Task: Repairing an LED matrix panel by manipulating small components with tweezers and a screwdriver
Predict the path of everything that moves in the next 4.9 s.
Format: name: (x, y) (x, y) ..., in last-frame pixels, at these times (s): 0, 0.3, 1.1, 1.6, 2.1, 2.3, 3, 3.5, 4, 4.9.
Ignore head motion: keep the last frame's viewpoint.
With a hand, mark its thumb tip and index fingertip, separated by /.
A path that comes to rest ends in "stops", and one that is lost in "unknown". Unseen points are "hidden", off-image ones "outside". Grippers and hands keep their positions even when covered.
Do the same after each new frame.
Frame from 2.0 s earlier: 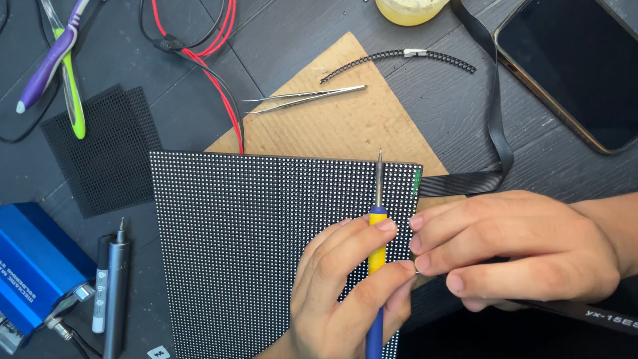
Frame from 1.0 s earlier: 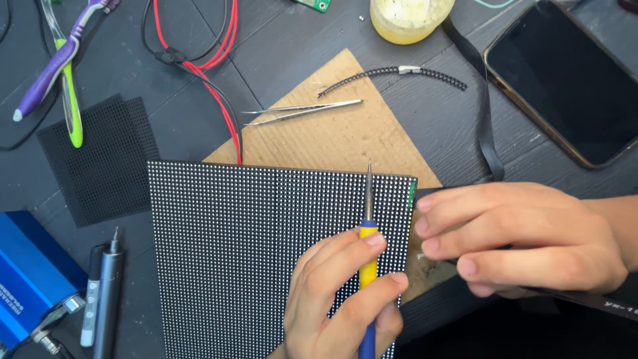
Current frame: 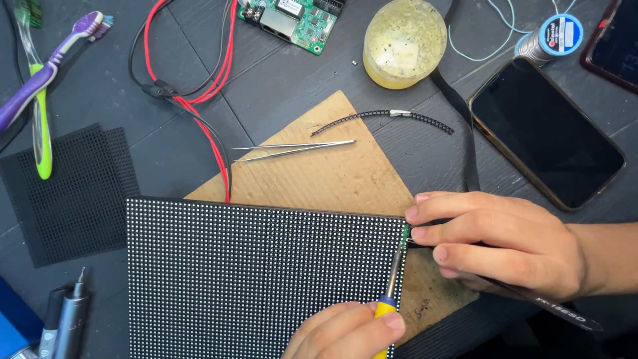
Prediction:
yellow and blue soldering iron: (384, 317) (384, 312) (385, 310) (385, 309) (385, 308) (386, 307) stops
left hand: (380, 337)/(395, 319) (383, 332)/(396, 317) (389, 324)/(397, 314) (385, 329)/(395, 315) (385, 325)/(396, 313) (387, 320)/(395, 310) (389, 322)/(396, 310) (386, 330)/(397, 310) stops

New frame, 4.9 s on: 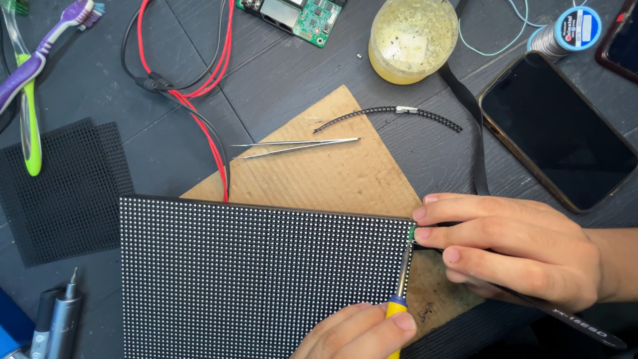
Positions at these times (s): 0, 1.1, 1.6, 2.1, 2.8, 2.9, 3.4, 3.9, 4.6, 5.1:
black ESD tweezers: (522, 297) (523, 293) (522, 289) (520, 290) (518, 292) (518, 292) (518, 292) (515, 297) (510, 299) (509, 300)

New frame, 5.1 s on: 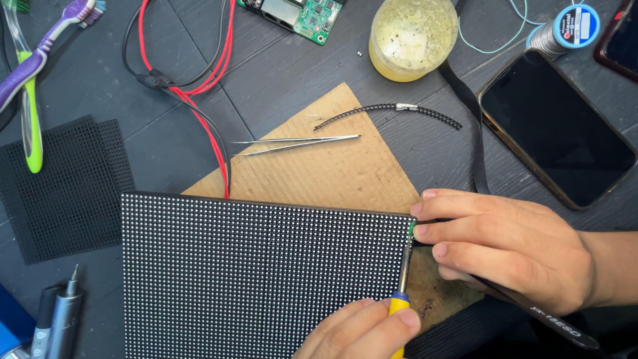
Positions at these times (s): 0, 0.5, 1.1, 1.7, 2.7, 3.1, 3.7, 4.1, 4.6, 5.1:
black ESD tweezers: (508, 294) (508, 296) (510, 296) (508, 294) (522, 277) (522, 279) (521, 279) (522, 278) (518, 279) (515, 282)
left hand: (395, 330)/(407, 313) (395, 331)/(408, 314) (393, 333)/(407, 318) (393, 334)/(404, 318) (399, 316)/(410, 316) (400, 319)/(409, 314) (402, 315)/(410, 312) (402, 315)/(411, 315) (404, 316)/(411, 312) (402, 321)/(411, 314)

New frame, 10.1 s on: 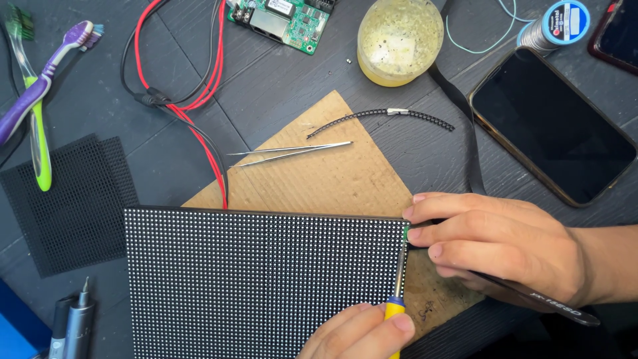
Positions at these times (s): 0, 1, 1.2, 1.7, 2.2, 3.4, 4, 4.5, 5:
yellow and blue soldering iron: (394, 311) (389, 313) (388, 312) (387, 314) (389, 315) (388, 314) (382, 350) outside hidden
black ESD tweezers: (506, 284) (507, 285) (507, 286) (519, 284) (510, 285) (507, 286) (599, 297) outside outside
left hand: (393, 335)/(401, 317) (391, 337)/(399, 320) (388, 332)/(398, 320) (389, 326)/(398, 322) (393, 325)/(399, 321) (392, 326)/(398, 321) outside/(393, 340) outside unknown
right hand: (445, 270)/(435, 255) (443, 270)/(435, 256) (443, 273)/(436, 257) (454, 272)/(447, 254) (445, 272)/(438, 255) (445, 272)/(436, 255) (518, 291)/(491, 275) outside outside

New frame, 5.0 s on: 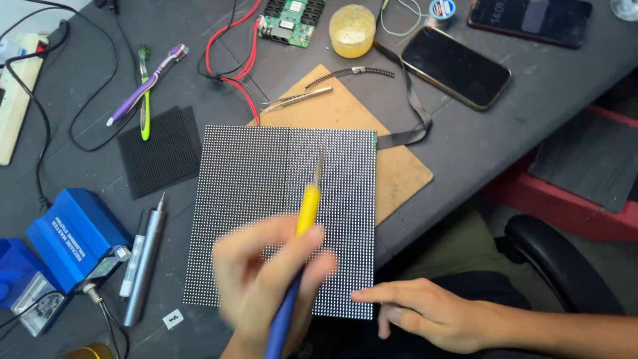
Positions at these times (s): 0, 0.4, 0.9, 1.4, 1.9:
yellow and blue soldering iron: (301, 239) (274, 340) (273, 338) (270, 339) (268, 341)
black ESD tweezers: (394, 305) (390, 302) (404, 296) (411, 287) (408, 290)
left hand: (328, 254)/(311, 227) outside/(296, 335) (291, 309)/(292, 332) (278, 328)/(291, 332) (278, 330)/(294, 332)
right hand: (391, 311)/(354, 297) (381, 311)/(351, 307) (395, 311)/(364, 299) (403, 300)/(374, 285) (399, 303)/(370, 287)

